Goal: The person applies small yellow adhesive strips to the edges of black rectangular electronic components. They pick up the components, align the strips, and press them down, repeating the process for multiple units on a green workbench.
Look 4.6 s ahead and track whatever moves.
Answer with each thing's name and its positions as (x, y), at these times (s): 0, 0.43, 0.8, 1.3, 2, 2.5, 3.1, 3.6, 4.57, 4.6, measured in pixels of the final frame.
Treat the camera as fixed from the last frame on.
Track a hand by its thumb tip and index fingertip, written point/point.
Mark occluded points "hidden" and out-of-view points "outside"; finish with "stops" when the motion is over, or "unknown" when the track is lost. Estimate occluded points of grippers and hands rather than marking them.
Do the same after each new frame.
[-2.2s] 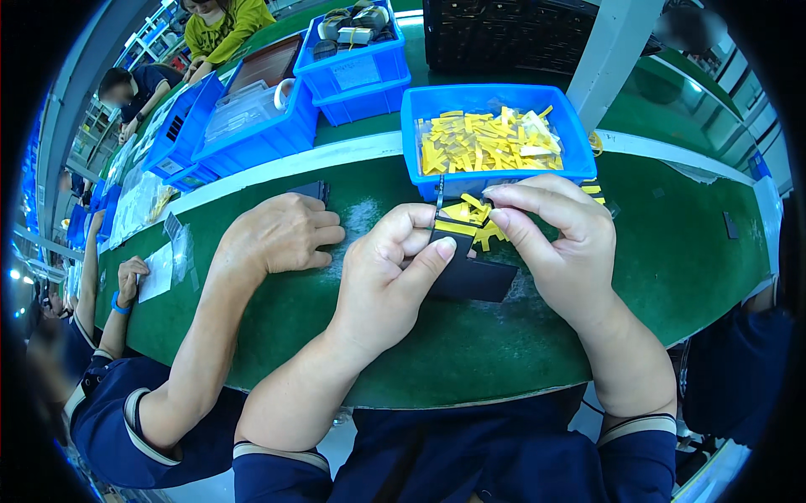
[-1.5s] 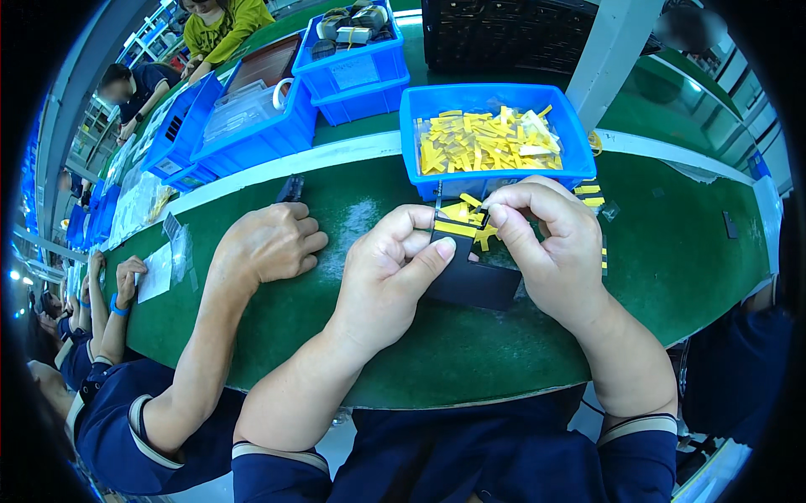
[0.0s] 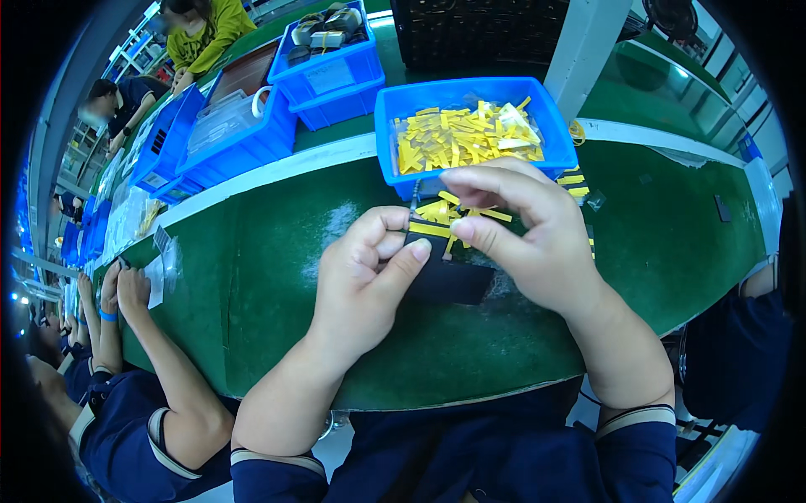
left hand: (421, 246)/(421, 223) (432, 250)/(422, 225) (434, 250)/(425, 224) (441, 255)/(428, 228) (442, 261)/(427, 233) (441, 264)/(431, 237) (419, 241)/(411, 220) (433, 249)/(421, 228) (434, 258)/(427, 228) (436, 263)/(428, 233)
right hand: (458, 223)/(452, 189) (457, 246)/(453, 233) (457, 242)/(459, 227) (453, 249)/(439, 227) (451, 242)/(453, 234) (453, 251)/(461, 234) (467, 233)/(470, 226) (464, 235)/(460, 225) (456, 232)/(450, 230) (457, 231)/(449, 231)

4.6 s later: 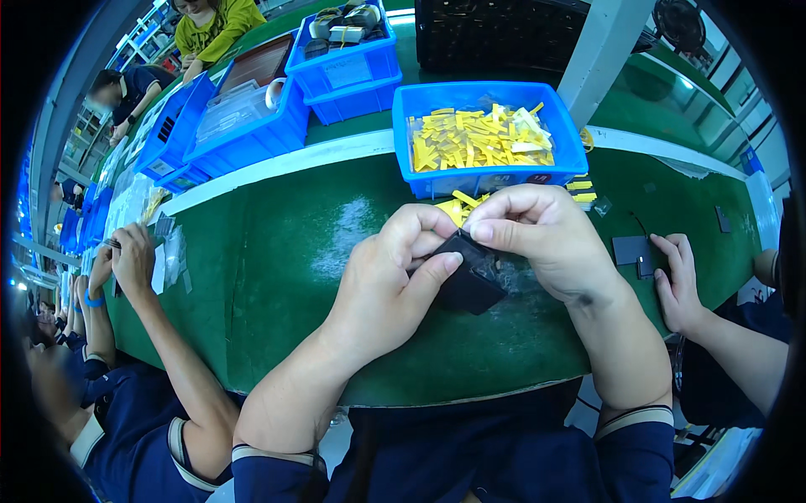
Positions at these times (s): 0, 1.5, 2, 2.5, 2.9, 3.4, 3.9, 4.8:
black L-shaped component with cable: (469, 277) (450, 278) (455, 279) (456, 285) (453, 279) (446, 271) (437, 253) (442, 247)
left hand: (452, 260)/(446, 229) (427, 253)/(422, 228) (444, 256)/(437, 236) (436, 256)/(433, 234) (441, 256)/(439, 240) (434, 245)/(434, 229) (416, 220)/(415, 204) (409, 217)/(414, 200)
right hand: (476, 228)/(466, 228) (478, 251)/(485, 248) (465, 244)/(470, 239) (471, 245)/(474, 245) (462, 249)/(471, 248) (465, 240)/(467, 236) (487, 216)/(484, 205) (638, 116)/(658, 98)

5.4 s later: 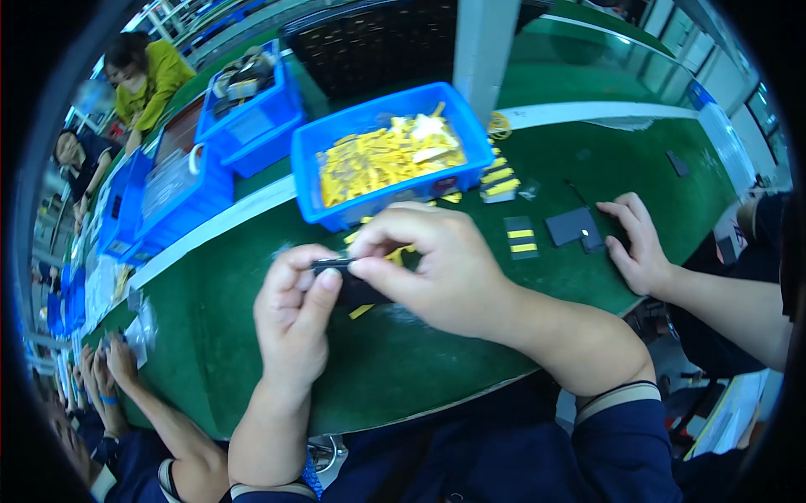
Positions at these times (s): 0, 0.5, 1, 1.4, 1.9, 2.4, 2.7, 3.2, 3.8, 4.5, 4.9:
black L-shaped component with cable: (355, 289) (357, 300) (358, 306) (365, 329) (371, 300) (371, 304) (371, 289) (377, 290) (383, 292) (373, 292) (369, 294)
left hand: (331, 275)/(330, 255) (339, 276)/(332, 261) (348, 283)/(342, 271) (353, 294)/(354, 276) (360, 290)/(336, 231) (371, 297)/(352, 241) (353, 284)/(347, 270) (357, 281)/(352, 265) (360, 284)/(349, 262) (346, 279)/(344, 264) (353, 279)/(348, 268)
right hand: (362, 271)/(363, 256) (356, 283)/(365, 270) (361, 284)/(370, 273) (363, 294)/(373, 282) (369, 269)/(361, 261) (378, 280)/(380, 273) (374, 262)/(371, 251) (366, 261)/(361, 258) (364, 259)/(362, 259) (364, 261)/(368, 255) (365, 265)/(368, 262)

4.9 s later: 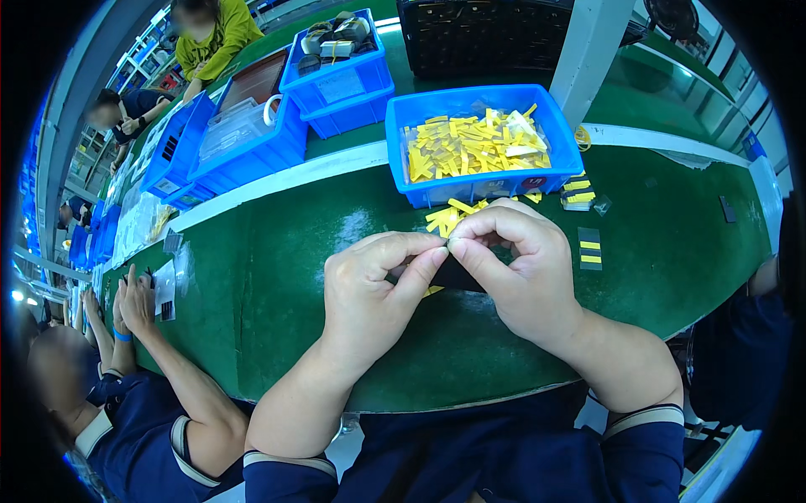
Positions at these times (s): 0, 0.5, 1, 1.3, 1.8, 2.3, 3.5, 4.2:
black L-shaped component with cable: (456, 273) (464, 270) (468, 263) (468, 264) (457, 280) (450, 261) stops
left hand: (441, 255)/(436, 244) (439, 254)/(437, 243) (441, 256)/(445, 249) (438, 251)/(441, 247) (433, 249)/(435, 244) (417, 244)/(420, 229) (418, 244)/(414, 248) (418, 238)/(411, 237)
right hand: (460, 243)/(464, 241) (469, 234)/(472, 234) (478, 224)/(475, 224) (477, 223)/(473, 225) (469, 248)/(462, 235) (473, 236)/(468, 221) (471, 229)/(469, 226) (470, 237)/(469, 231)

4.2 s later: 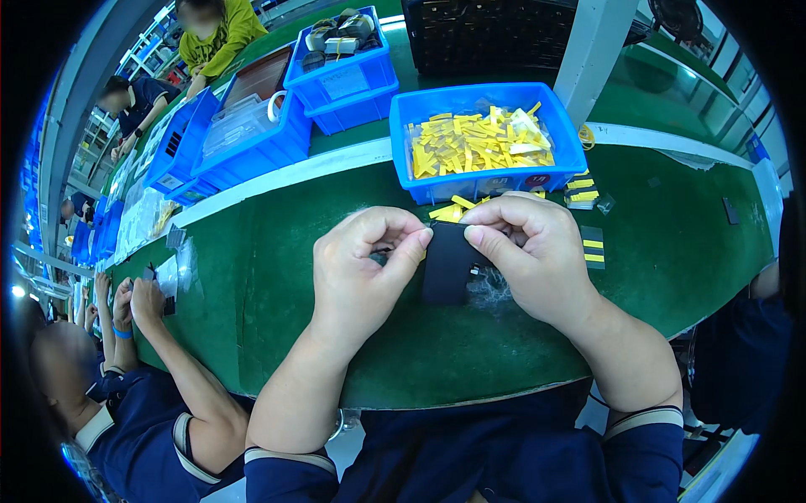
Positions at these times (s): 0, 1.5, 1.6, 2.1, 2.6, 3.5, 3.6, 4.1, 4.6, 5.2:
black L-shaped component with cable: (450, 259) (443, 264) (444, 264) (441, 263) (444, 258) (469, 261) (471, 261) (475, 257) (519, 235) (711, 276)
left hand: (421, 235)/(414, 233) (427, 235)/(425, 224) (422, 235)/(422, 227) (421, 235)/(422, 222) (425, 238)/(429, 238) (445, 250)/(443, 253) (445, 246)/(442, 249) (445, 244)/(453, 244) (505, 250)/(501, 200) (697, 268)/(705, 231)
right hand: (473, 234)/(472, 228) (473, 238)/(466, 232) (474, 240)/(468, 231) (471, 240)/(465, 231) (473, 227)/(465, 225) (478, 214)/(474, 219) (479, 213)/(475, 216) (486, 207)/(480, 207) (540, 189)/(535, 187) (740, 265)/(735, 257)

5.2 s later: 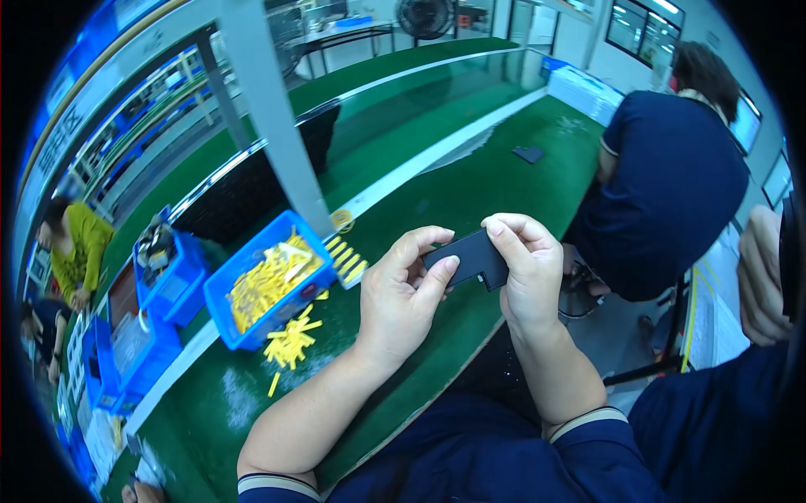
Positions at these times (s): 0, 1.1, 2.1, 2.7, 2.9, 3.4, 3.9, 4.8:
black L-shaped component with cable: (471, 257) (550, 242) (547, 247) (553, 248) (544, 242) (560, 242) (561, 231) (260, 354)
black L-shaped component with cable: hidden (777, 319) (777, 319) (777, 319) (777, 319) (777, 319) (777, 319) (567, 241)
left hand: (451, 263)/(440, 231) (542, 239)/(534, 215) (543, 243)/(536, 218) (542, 243)/(535, 228) (537, 239)/(530, 227) (532, 233)/(523, 206) (521, 224)/(508, 186) (239, 349)/(222, 320)
right hand: (495, 223)/(488, 221) (548, 256)/(543, 234) (563, 252)/(551, 225) (565, 251)/(554, 229) (555, 249)/(547, 223) (557, 264)/(575, 219) (565, 263)/(587, 230) (567, 220)/(522, 206)

